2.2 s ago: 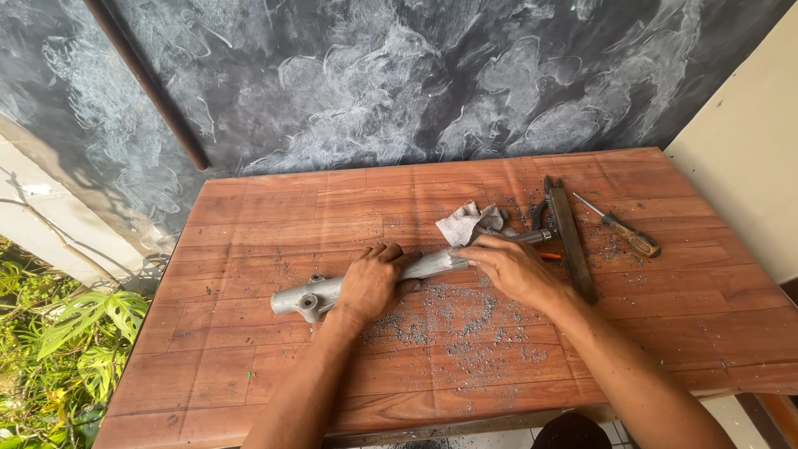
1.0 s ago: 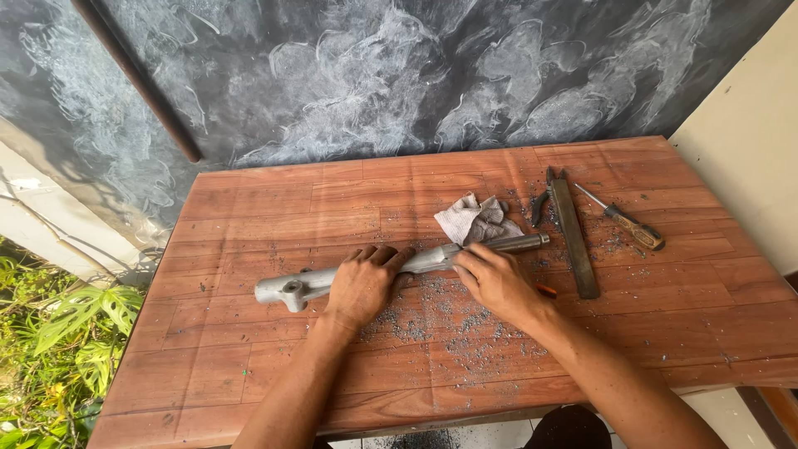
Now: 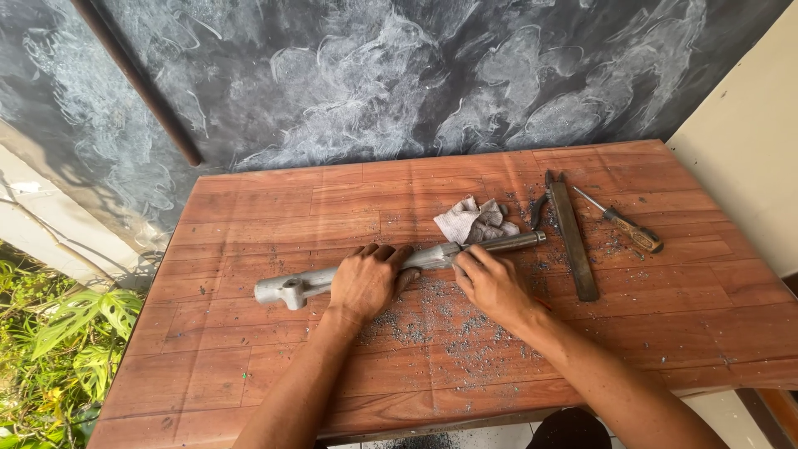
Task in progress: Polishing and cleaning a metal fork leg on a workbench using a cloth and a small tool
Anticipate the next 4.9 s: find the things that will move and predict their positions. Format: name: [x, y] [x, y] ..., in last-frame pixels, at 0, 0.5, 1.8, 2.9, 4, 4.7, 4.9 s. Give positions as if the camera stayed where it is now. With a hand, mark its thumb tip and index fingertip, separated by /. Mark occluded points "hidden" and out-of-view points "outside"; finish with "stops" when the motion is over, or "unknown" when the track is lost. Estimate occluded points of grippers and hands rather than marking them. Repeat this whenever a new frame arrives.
orange utility knife: [500, 277] [499, 276] [515, 260] [516, 253] [512, 244] [492, 251] [504, 251]
right hand: [459, 268]/[455, 265] [457, 268]/[454, 265] [474, 260]/[456, 257] [480, 261]/[461, 263] [481, 256]/[457, 263] [460, 266]/[440, 275] [470, 267]/[450, 276]

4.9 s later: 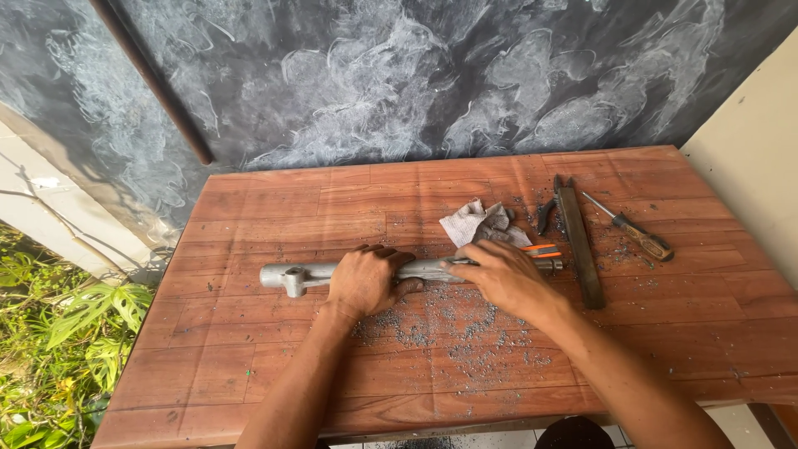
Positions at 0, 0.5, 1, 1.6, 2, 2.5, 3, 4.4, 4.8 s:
orange utility knife: [509, 254] [507, 257] [511, 261] [505, 258] [495, 255] [476, 256] [470, 265] [447, 252] [442, 251]
left hand: [415, 282]/[411, 260] [414, 284]/[409, 261] [417, 283]/[409, 261] [413, 282]/[409, 261] [413, 286]/[410, 262] [407, 284]/[406, 263] [392, 285]/[398, 271] [354, 281]/[369, 268] [360, 288]/[358, 257]
right hand: [475, 271]/[455, 278] [474, 272]/[454, 276] [478, 274]/[455, 280] [468, 273]/[450, 282] [460, 269]/[446, 281] [441, 271]/[423, 282] [436, 278]/[419, 289] [411, 270]/[399, 277] [404, 268]/[392, 278]

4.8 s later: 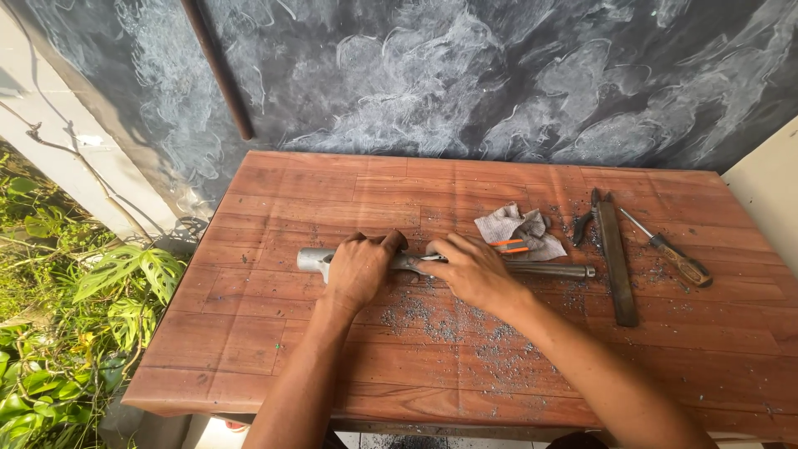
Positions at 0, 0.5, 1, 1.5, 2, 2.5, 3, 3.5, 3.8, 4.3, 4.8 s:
silver metal fork leg: [431, 266] [435, 263] [433, 266] [435, 270] [446, 274] [451, 266] [461, 266] [466, 284] [465, 286] [463, 292] [461, 296]
orange utility knife: [480, 251] [483, 250] [479, 252] [516, 255] [541, 266] [541, 251] [540, 245] [514, 243] [510, 245] [507, 240] [496, 245]
left hand: [390, 279]/[392, 247] [391, 281]/[392, 241] [388, 275]/[389, 241] [384, 271]/[391, 233] [389, 286]/[410, 252] [412, 282]/[420, 257] [443, 292]/[434, 269] [477, 295]/[462, 252] [469, 250]/[473, 228] [475, 256]/[473, 228] [462, 263]/[476, 231]
right hand: [440, 264]/[426, 272] [442, 259]/[428, 267] [438, 264]/[425, 272] [460, 267]/[452, 248] [485, 294]/[475, 254] [493, 274]/[485, 244] [500, 263]/[486, 232] [495, 253]/[484, 222] [496, 250]/[491, 214] [491, 249]/[493, 230] [484, 255]/[486, 233]

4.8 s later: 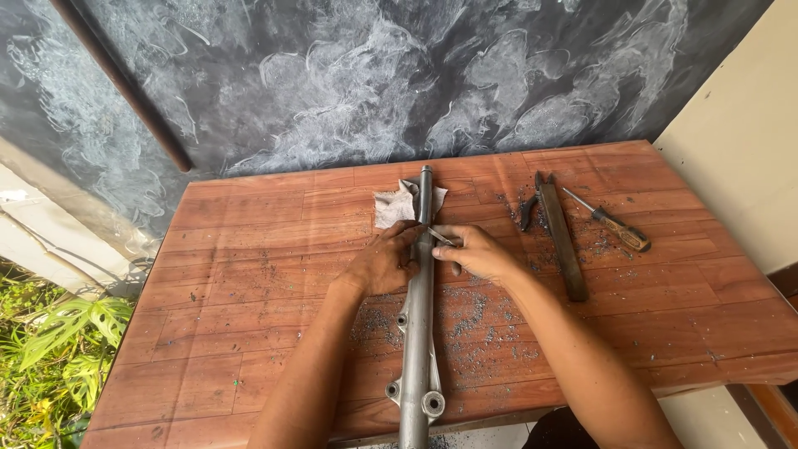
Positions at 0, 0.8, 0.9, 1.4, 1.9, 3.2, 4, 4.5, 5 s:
orange utility knife: [448, 242] [455, 251] [451, 252] [429, 285] [427, 288] [454, 246] [463, 241] stops
left hand: [415, 265]/[426, 231] [413, 249]/[420, 243] [418, 256]/[426, 247] [396, 285]/[425, 244] [396, 278]/[408, 241] [401, 291]/[402, 243] stops
right hand: [437, 254]/[437, 231] [444, 251]/[450, 251] [429, 267]/[437, 257] [405, 309]/[426, 282] [417, 319]/[431, 276] [413, 246]/[405, 246] [410, 251]/[399, 245] stops

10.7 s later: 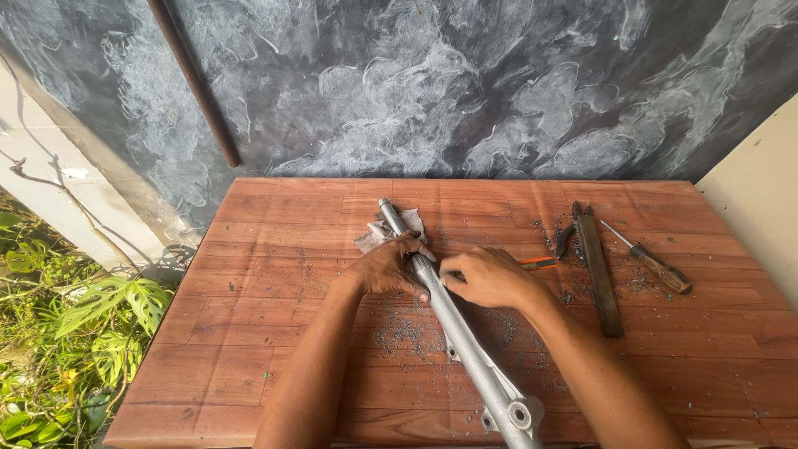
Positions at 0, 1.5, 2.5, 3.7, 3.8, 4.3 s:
orange utility knife: [504, 267] [508, 267] [511, 271] [519, 283] [517, 284] [495, 269]
right hand: [447, 274]/[437, 265] [452, 278]/[440, 271] [456, 280]/[445, 272] [463, 294]/[451, 288] [460, 292]/[448, 285] [446, 269]/[432, 263]

